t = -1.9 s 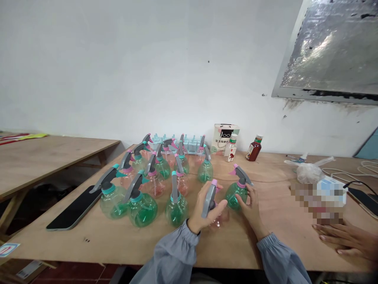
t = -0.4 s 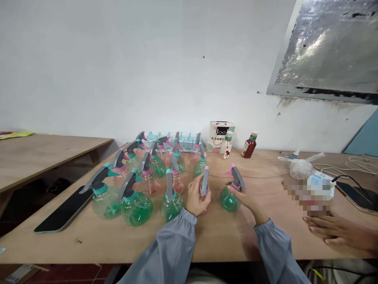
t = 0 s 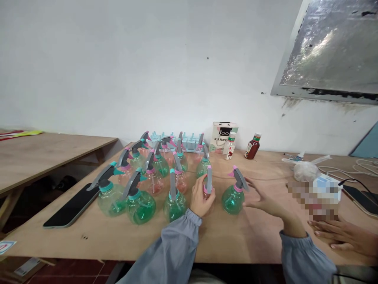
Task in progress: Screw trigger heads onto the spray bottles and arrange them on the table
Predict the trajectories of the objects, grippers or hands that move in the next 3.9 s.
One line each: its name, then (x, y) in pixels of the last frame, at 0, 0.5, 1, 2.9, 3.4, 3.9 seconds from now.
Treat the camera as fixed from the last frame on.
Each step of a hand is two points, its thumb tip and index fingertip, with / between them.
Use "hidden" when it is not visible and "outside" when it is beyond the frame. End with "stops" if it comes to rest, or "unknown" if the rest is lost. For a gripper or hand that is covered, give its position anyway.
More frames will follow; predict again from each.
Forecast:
green spray bottle with pink collar: (234, 197) (233, 198) (237, 205) (261, 195) (265, 190) (265, 188)
right hand: (242, 200)/(242, 175) (228, 182)/(227, 173) (245, 177)/(241, 178) (266, 171)/(267, 167) (263, 169)/(268, 168) (256, 191)/(278, 185)

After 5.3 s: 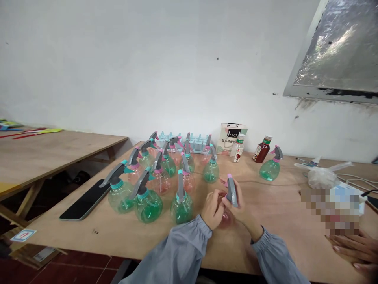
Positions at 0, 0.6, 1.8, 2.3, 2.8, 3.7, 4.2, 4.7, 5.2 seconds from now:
pink spray bottle: (228, 208) (236, 220) hidden (279, 199) (285, 194) (277, 176) stops
green spray bottle with teal collar: (211, 170) (211, 169) (211, 170) (219, 175) (221, 179) (230, 191) (232, 204) (235, 220) (236, 213)
left hand: (224, 200)/(227, 197) (216, 179)/(205, 167) (216, 178)/(203, 167) (223, 186)/(210, 172) (224, 189)/(212, 174) (234, 205)/(221, 185) (187, 210)/(188, 201) (187, 207)/(185, 202) unknown
right hand: (221, 198)/(226, 178) (242, 194)/(234, 182) unknown

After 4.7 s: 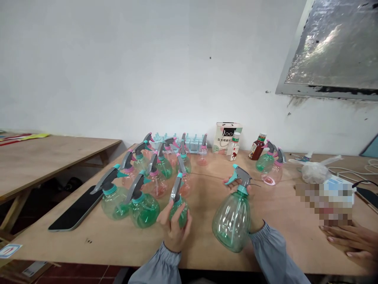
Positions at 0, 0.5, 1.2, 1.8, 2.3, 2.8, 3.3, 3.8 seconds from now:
green spray bottle with teal collar: (233, 219) (234, 212) (252, 230) (275, 198) (289, 191) (289, 187) stops
pink spray bottle: (202, 156) (202, 156) (202, 156) (203, 154) (220, 169) (230, 193) (226, 208) (231, 220)
right hand: (248, 182)/(230, 176) (244, 181)/(236, 175) (266, 192)/(255, 186) (288, 185)/(284, 181) (295, 174)/(295, 175) (259, 192)/(265, 181) (223, 191)/(226, 180) (234, 184)/(231, 187)

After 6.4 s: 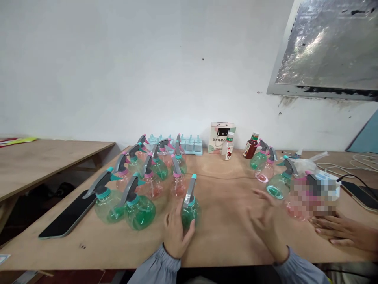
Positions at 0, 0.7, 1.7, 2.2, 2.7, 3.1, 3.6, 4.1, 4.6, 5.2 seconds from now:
green spray bottle with teal collar: (189, 213) (207, 197) (209, 201) (209, 203) (208, 205) (205, 200) (227, 188) (235, 184) (241, 165) (241, 160)
pink spray bottle: (178, 183) (177, 184) (179, 182) (181, 182) (182, 182) (182, 184) (183, 183) (183, 183) (184, 183) (188, 185)
left hand: (189, 218)/(182, 200) (178, 176)/(166, 164) (186, 182)/(175, 173) (187, 183)/(177, 173) (188, 184)/(179, 173) (189, 184)/(179, 174) (189, 184)/(179, 174) (189, 185)/(180, 174) (190, 185)/(181, 174) (196, 189)/(186, 175)
right hand: (246, 204)/(254, 191) (209, 174)/(206, 166) (214, 177)/(211, 172) (213, 180)/(212, 178) (212, 181)/(211, 180) (211, 179)/(208, 178) (230, 171)/(229, 171) (228, 190)/(244, 177) (236, 164)/(249, 163) (235, 170)/(247, 168)

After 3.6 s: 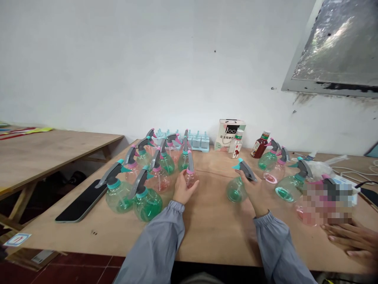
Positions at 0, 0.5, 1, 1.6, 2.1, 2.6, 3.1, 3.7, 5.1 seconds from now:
green spray bottle with teal collar: (238, 188) (245, 184) (250, 164) (252, 160) stops
pink spray bottle: (190, 179) (190, 179) (190, 179) (195, 181) (213, 188) (217, 196) (223, 206) (222, 203) hidden
green spray bottle with teal collar: (184, 161) (184, 161) (184, 161) (184, 161) (184, 161) (186, 160) (195, 175) stops
left hand: (196, 181)/(187, 170) (196, 181)/(187, 170) (197, 182)/(188, 170) (202, 186)/(193, 172) (211, 197)/(208, 178) (194, 159)/(179, 151) (201, 177)/(189, 166) stops
right hand: (239, 170)/(238, 170) (235, 189)/(252, 177) (244, 163)/(258, 163) (244, 170)/(255, 168) (206, 185)/(213, 167) unknown

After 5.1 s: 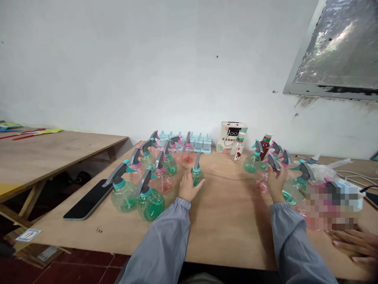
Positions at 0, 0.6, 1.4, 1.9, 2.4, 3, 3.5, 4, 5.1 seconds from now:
green spray bottle with teal collar: (197, 176) (203, 179) (220, 193) (222, 192) (221, 204) (217, 199) (220, 195) (275, 200) (278, 195)
pink spray bottle: (187, 155) (187, 155) (189, 151) (194, 157) (199, 173) (199, 172) (198, 172) (199, 173) (223, 197)
left hand: (202, 179)/(192, 167) (208, 183)/(200, 170) (196, 150)/(194, 145) (198, 157)/(198, 152) (203, 177)/(205, 170) (202, 177)/(204, 169) (203, 178)/(204, 169) (202, 178)/(204, 169) (217, 203)/(226, 191)

